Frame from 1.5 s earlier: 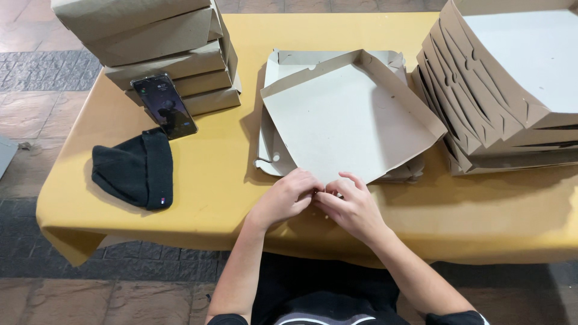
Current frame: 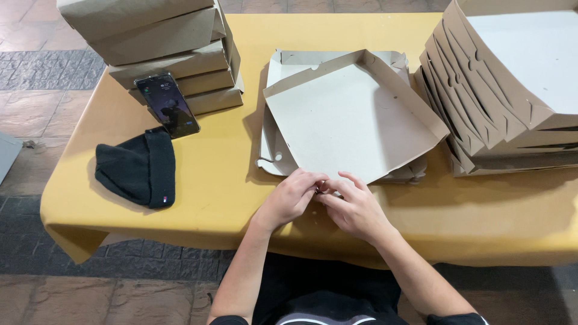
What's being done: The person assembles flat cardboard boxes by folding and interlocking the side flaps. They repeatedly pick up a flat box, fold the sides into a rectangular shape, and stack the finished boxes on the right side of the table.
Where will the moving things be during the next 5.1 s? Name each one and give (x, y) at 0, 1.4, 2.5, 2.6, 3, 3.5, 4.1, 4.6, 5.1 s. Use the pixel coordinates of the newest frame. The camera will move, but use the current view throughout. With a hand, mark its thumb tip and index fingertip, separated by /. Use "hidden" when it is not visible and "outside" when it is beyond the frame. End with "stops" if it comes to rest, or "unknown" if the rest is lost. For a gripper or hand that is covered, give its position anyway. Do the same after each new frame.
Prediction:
cardboard box tray with white inside: (354, 122) (332, 133) (547, 44) (564, 43) outside (576, 47) (566, 51) stops
cardboard box tray with white inside: (296, 65) (296, 65) (296, 65) (296, 65) (296, 65) (296, 65) (296, 65) (296, 65) (352, 111)
left hand: (316, 185)/(329, 180) (281, 223)/(278, 218) (508, 114)/(503, 105) (532, 101)/(526, 97) (569, 96)/(570, 86) outside/(560, 104) (478, 132)/(482, 108) (366, 178)/(366, 156) (327, 173)/(329, 165)
right hand: (323, 200)/(321, 199) (436, 176)/(457, 155) (514, 184)/(558, 163) (502, 187)/(547, 166) (497, 191)/(529, 169) (484, 190)/(511, 169) (437, 182)/(453, 158) (403, 177)/(412, 151) (404, 178)/(409, 158)

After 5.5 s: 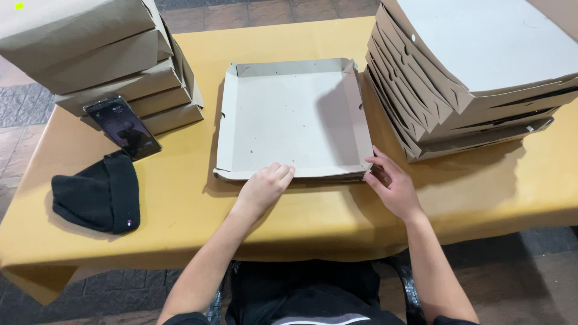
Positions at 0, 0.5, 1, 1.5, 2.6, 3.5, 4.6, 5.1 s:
cardboard box tray with white inside: (292, 119) (283, 138) stops
left hand: (283, 178)/(290, 170) (281, 199)/(288, 192) (281, 194)/(284, 191) (281, 186)/(287, 182) (290, 180)/(289, 181) (292, 182)/(291, 184) (289, 191)/(286, 191) (227, 205)/(226, 204)
right hand: (365, 176)/(366, 159) (366, 187)/(365, 167) (362, 184)/(362, 167) (370, 167)/(367, 154) (366, 155)/(368, 145) (360, 163)/(364, 159) stops

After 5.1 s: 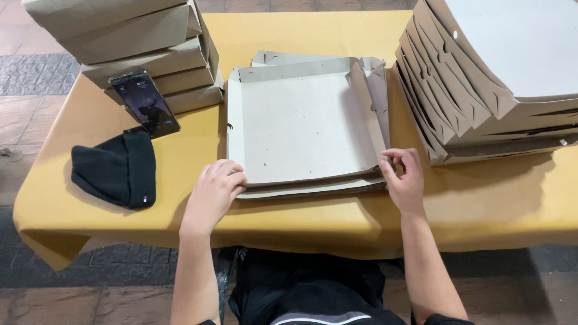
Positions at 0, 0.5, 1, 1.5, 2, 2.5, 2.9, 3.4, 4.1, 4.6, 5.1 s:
cardboard box tray with white inside: (303, 125) (301, 131) (304, 125) (310, 120) (309, 120) (310, 119) (315, 126) (322, 132) (327, 131) (321, 132) (314, 131)
left hand: (243, 189)/(242, 188) (244, 199)/(247, 199) (290, 206)/(296, 206) (308, 197)/(314, 199) (304, 194)/(323, 184) (300, 195)/(317, 189) (286, 178)/(299, 175) (235, 165)/(246, 166) (240, 180)/(253, 175) (263, 199)/(266, 201) (295, 210)/(294, 210)
right hand: (382, 159)/(386, 154) (388, 157)/(387, 153) (379, 158)/(381, 144) (324, 204)/(318, 198) (315, 205)/(314, 200) (312, 195)/(313, 188) (311, 214)/(322, 194) (348, 211)/(350, 208) (390, 200)/(385, 196) (387, 179)/(386, 174) (362, 175)/(355, 170)

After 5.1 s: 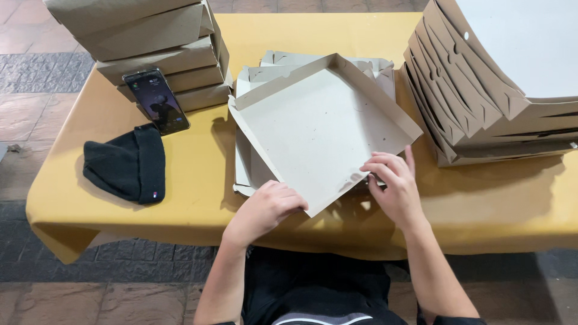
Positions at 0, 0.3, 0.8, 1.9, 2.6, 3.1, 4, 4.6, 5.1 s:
cardboard box tray with white inside: (323, 132) (326, 131) (329, 127) (329, 127) (336, 142) (328, 138) (320, 125) (319, 122) (320, 128)
left hand: (303, 210)/(302, 210) (309, 209)/(308, 205) (316, 204)/(313, 198) (310, 198)/(312, 190) (244, 177)/(254, 173) (297, 219)/(295, 212) (311, 205)/(317, 208) (303, 206)/(324, 196) (297, 192)/(307, 187)
right hand: (370, 177)/(364, 172) (324, 214)/(318, 207) (322, 216)/(316, 213) (314, 209)/(318, 196) (372, 216)/(377, 213) (384, 182)/(382, 173) (325, 217)/(319, 213) (318, 203)/(315, 200) (318, 208)/(325, 199)

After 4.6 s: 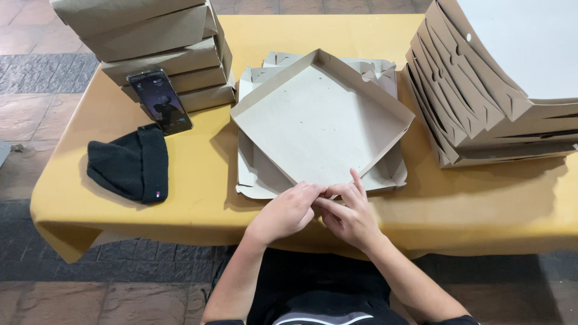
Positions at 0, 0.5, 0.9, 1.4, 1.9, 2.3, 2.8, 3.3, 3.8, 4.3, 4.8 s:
cardboard box tray with white inside: (322, 123) (323, 129) (330, 138) (339, 136) (372, 100) (505, 82) outside outside outside outside outside
stack of open folded cardboard trays: (508, 93) (508, 93) (508, 93) (508, 93) (508, 93) (508, 93) (508, 93) (508, 93) (508, 93) (508, 93) (565, 93)
left hand: (305, 207)/(326, 197) (300, 193)/(309, 188) (268, 183)/(262, 176) (278, 192)/(261, 189) (306, 196)/(290, 195) (403, 176)/(392, 174) (510, 136)/(540, 132) (529, 116)/(563, 105) (534, 117)/(533, 76) (423, 79)/(408, 86) (471, 75)/(454, 82)
right hand: (321, 204)/(317, 201) (320, 209)/(328, 200) (362, 213)/(367, 211) (406, 189)/(408, 185) (483, 180)/(492, 168) outside outside outside outside (447, 157)/(436, 143) (446, 135)/(450, 116)

